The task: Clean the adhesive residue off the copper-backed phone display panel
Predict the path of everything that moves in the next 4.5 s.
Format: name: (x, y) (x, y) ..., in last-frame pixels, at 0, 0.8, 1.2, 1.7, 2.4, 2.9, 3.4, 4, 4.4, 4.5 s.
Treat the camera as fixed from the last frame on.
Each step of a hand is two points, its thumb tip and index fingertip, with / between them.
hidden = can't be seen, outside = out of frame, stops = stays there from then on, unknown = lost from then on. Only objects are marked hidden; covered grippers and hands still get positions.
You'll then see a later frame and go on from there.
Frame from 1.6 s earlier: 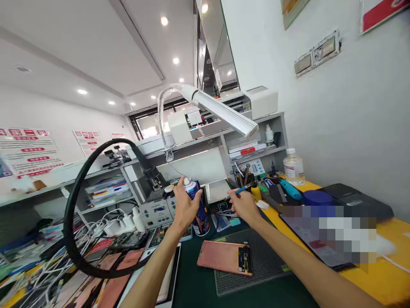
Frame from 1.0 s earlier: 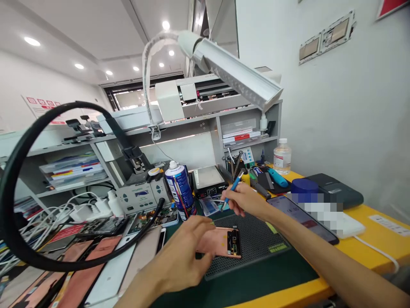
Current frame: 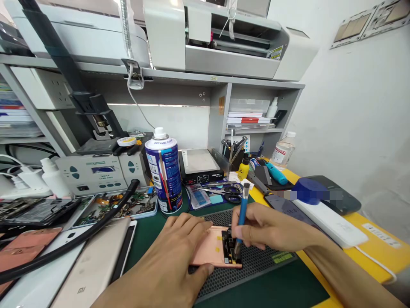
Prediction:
blue-handled scraper tool: (242, 216) (238, 216) (234, 216) (235, 214) (237, 217) (237, 213) (237, 213) (234, 219) (233, 212) (235, 210)
left hand: (208, 267)/(216, 233) (208, 274)/(212, 242) (208, 276)/(213, 246) (207, 276)/(212, 247) (195, 280)/(206, 255) (196, 282)/(203, 255) (194, 283)/(204, 250) (193, 284)/(206, 249) (195, 286)/(206, 248) (195, 288)/(205, 251)
right hand: (230, 236)/(236, 238) (225, 232)/(234, 238) (223, 229)/(233, 234) (224, 228)/(233, 232) (224, 233)/(233, 237) (224, 229)/(232, 235) (224, 226)/(232, 234) (222, 228)/(232, 236) (222, 217)/(229, 229) (221, 217)/(229, 229)

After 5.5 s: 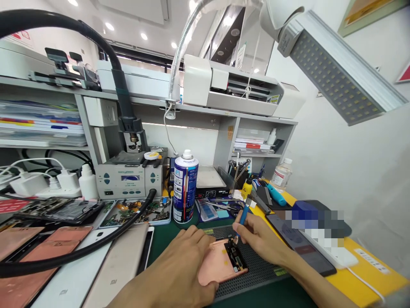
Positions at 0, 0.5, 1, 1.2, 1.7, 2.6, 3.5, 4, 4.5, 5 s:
blue-handled scraper tool: (243, 220) (253, 229) (253, 235) (254, 236) (255, 238) (258, 247) (252, 233) (250, 234) stops
left hand: (211, 284)/(217, 257) (212, 286)/(216, 259) (211, 285)/(217, 261) (211, 286)/(216, 261) (210, 284)/(218, 262) (212, 286)/(217, 262) (209, 284)/(215, 266) stops
right hand: (231, 221)/(238, 233) (240, 235)/(244, 245) (243, 240)/(243, 249) (242, 240)/(243, 249) (246, 248)/(247, 257) (242, 255)/(246, 267) (237, 232)/(244, 243) (237, 233)/(244, 247) (236, 234)/(246, 250) (235, 237)/(246, 254)

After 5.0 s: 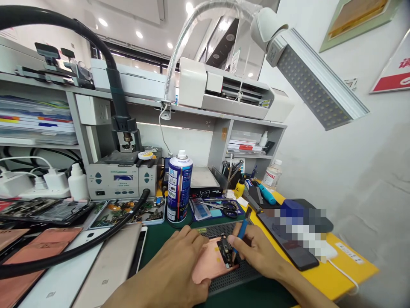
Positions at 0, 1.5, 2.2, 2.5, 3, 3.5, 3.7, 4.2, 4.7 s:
blue-handled scraper tool: (241, 234) (241, 231) (236, 227) (236, 227) (234, 222) (233, 221) (234, 221) (236, 227) (240, 225)
left hand: (201, 281)/(206, 263) (195, 276)/(206, 258) (201, 275)/(209, 258) (204, 276)/(210, 256) (197, 277)/(210, 257) (198, 280)/(210, 255) (197, 280)/(209, 255) (199, 277)/(209, 253) (202, 278)/(210, 251)
right hand: (227, 234)/(237, 250) (230, 240)/(236, 246) (227, 239)/(234, 246) (226, 237)/(234, 246) (224, 228)/(229, 239) (224, 227)/(229, 238) (223, 227)/(229, 239) (224, 233)/(228, 242) (227, 232)/(232, 242)

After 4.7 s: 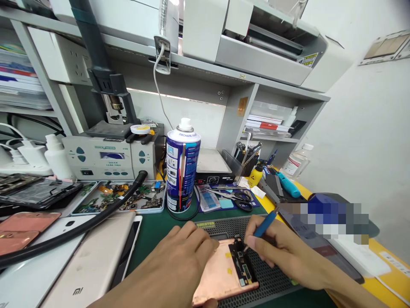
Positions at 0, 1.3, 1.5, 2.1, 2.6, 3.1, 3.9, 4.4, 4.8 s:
blue-handled scraper tool: (262, 228) (271, 236) (268, 229) (264, 226) (269, 236) (268, 234) (267, 237) (266, 237) (261, 231)
left hand: (208, 298)/(218, 255) (207, 300)/(217, 256) (206, 296)/(218, 255) (208, 297)/(219, 257) (210, 300)/(218, 261) (208, 305)/(219, 266) (210, 299)/(217, 261) (210, 307)/(218, 265) (208, 306)/(218, 268)
right hand: (244, 236)/(249, 248) (250, 245)/(259, 257) (250, 237)/(256, 249) (250, 236)/(256, 247) (246, 241)/(253, 254) (244, 239)/(249, 252) (245, 243)/(252, 258) (244, 242)/(251, 257) (241, 235)/(249, 249)

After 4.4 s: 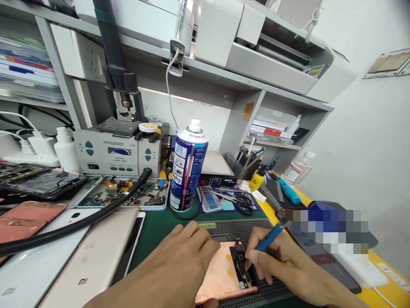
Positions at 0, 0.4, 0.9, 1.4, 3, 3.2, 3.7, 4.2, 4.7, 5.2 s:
copper-backed phone display panel: (220, 275) (220, 275) (220, 275) (221, 276) hidden (226, 278) (227, 288) (230, 283) (229, 288) (227, 293)
blue-handled scraper tool: (268, 240) (263, 234) (262, 231) (264, 228) (265, 228) (273, 233) (280, 251) (280, 256) (275, 243) (268, 241)
right hand: (246, 244)/(252, 260) (243, 237)/(250, 251) (240, 233)/(252, 249) (236, 234)/(250, 244) (247, 235)/(257, 247) (252, 234)/(260, 248) (258, 252)/(270, 272) (258, 249)/(263, 270) (250, 244)/(247, 243) (246, 245)/(242, 239)

